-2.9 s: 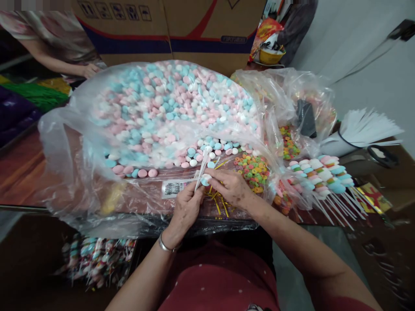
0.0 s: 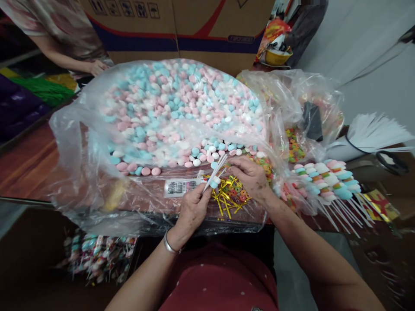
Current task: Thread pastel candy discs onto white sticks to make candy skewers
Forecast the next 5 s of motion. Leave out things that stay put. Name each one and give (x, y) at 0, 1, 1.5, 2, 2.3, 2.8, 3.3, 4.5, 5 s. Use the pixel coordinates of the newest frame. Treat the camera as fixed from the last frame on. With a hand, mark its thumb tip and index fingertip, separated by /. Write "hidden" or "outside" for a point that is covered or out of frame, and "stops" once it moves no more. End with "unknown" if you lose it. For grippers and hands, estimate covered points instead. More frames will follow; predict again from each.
bunch of white sticks: (213, 174) (195, 169) (193, 168) (195, 170) (196, 170) (211, 172) (211, 172) (209, 174) (207, 173)
pastel candy skewer: (215, 181) (202, 176) (202, 175) (203, 177) (203, 177) (213, 180) stops
pink candy disc: hidden hidden hidden (214, 168) (215, 170) (229, 159) (228, 158) (222, 163) (215, 171)
left hand: (211, 190)/(214, 194) (200, 183)/(201, 195) (201, 183)/(200, 196) (202, 183)/(201, 195) (202, 184)/(203, 194) (209, 189)/(212, 192) (209, 189)/(213, 190) stops
right hand: (230, 168)/(225, 165) (207, 157)/(204, 158) (214, 159)/(215, 158) (214, 170)/(213, 166) (214, 171)/(216, 169) (226, 160)/(229, 156) (225, 162)/(228, 155) (224, 164)/(221, 159) (218, 171)/(212, 165)

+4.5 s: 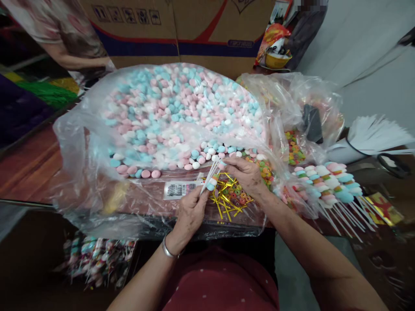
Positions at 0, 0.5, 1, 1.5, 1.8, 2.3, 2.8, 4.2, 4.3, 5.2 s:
pink candy disc: (221, 165) (215, 173) hidden hidden hidden hidden hidden hidden hidden hidden
right hand: (223, 167)/(221, 162) (217, 174)/(212, 168) (250, 160)/(244, 161) (245, 164)/(244, 166) (241, 164)/(238, 166) (237, 165)/(231, 158) (231, 170)/(233, 163) (242, 154)/(237, 153) stops

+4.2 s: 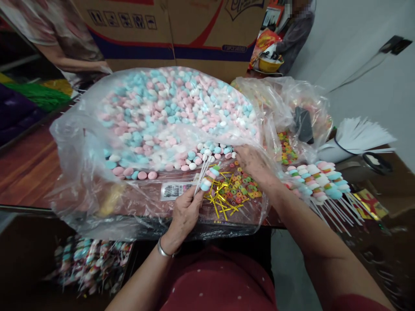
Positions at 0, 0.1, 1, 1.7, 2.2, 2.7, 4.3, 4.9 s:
bunch of white sticks: (202, 175) (202, 175) (202, 174) (203, 175) (209, 176) (210, 176) (202, 179) (204, 178)
pastel candy skewer: (209, 179) (210, 179) (209, 178) (210, 179) (215, 179) (216, 177) stops
right hand: (237, 155)/(232, 154) (237, 155)/(232, 154) (237, 158)/(233, 156) (228, 162)/(224, 159) (230, 161)/(232, 159) (226, 163)/(227, 161) (210, 183)/(219, 157) (231, 165)/(224, 155)

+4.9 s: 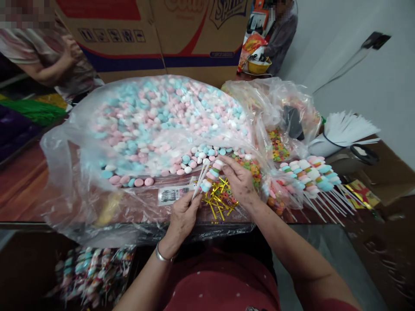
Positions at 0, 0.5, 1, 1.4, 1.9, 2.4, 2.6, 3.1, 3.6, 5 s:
pastel candy skewer: (212, 175) (211, 179) (220, 172) (332, 148) (327, 175) hidden hidden hidden hidden hidden
left hand: (201, 196)/(204, 199) (201, 199)/(199, 204) (202, 195)/(204, 193) (200, 197)/(199, 193) (199, 193)/(199, 194) (200, 192)/(201, 195) (199, 192)/(200, 200) (196, 190)/(199, 191) (193, 187)/(198, 190) (197, 190)/(200, 195)
right hand: (224, 165)/(218, 156) (218, 173)/(209, 164) (214, 178)/(217, 165) (327, 160)/(323, 147) (321, 177)/(320, 165) (263, 198)/(255, 184) (260, 197)/(252, 185) (257, 194)/(251, 185) (257, 195)/(250, 186) (225, 160)/(221, 162)

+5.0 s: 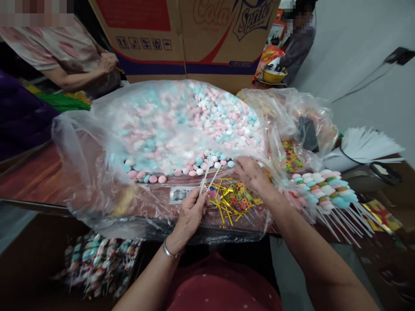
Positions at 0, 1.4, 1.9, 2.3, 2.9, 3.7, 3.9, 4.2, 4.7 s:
bunch of white sticks: (207, 181) (208, 179) (208, 179) (209, 179) (209, 181) (218, 179) (218, 179) (217, 180) (215, 181)
right hand: (236, 166)/(231, 167) (235, 163)/(234, 164) (232, 167)/(229, 166) (228, 169)/(225, 169) (228, 171)/(223, 170) (235, 166)/(236, 163) (234, 166)/(235, 163) (233, 167)/(234, 164) (230, 171)/(225, 165)

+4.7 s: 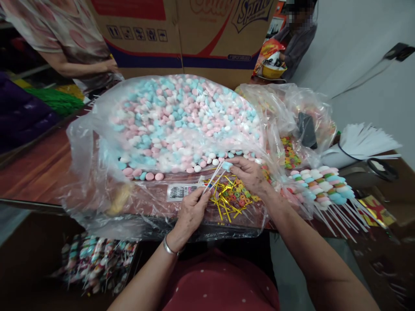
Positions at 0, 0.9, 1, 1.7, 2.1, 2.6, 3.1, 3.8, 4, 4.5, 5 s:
bunch of white sticks: (213, 178) (207, 177) (207, 178) (208, 176) (208, 176) (213, 177) (216, 178) (215, 178) (214, 178) (207, 178) (204, 176)
blue candy disc: (227, 166) (208, 187) (210, 184) (211, 183) (211, 183) (215, 185) (216, 186) (215, 185) (215, 185) (210, 183) (208, 182)
yellow-orange candy ring: hidden hidden hidden hidden hidden (236, 162) (232, 166) (231, 167) (225, 173) (214, 177) (212, 176)
right hand: (228, 168)/(223, 162) (212, 186)/(202, 179) (218, 181)/(209, 173) (246, 164)/(246, 168) (243, 167)/(240, 169) (236, 166)/(231, 162) (230, 168)/(229, 163) (231, 170)/(228, 165) (230, 174)/(224, 170) (229, 159)/(222, 158) (233, 164)/(229, 161)

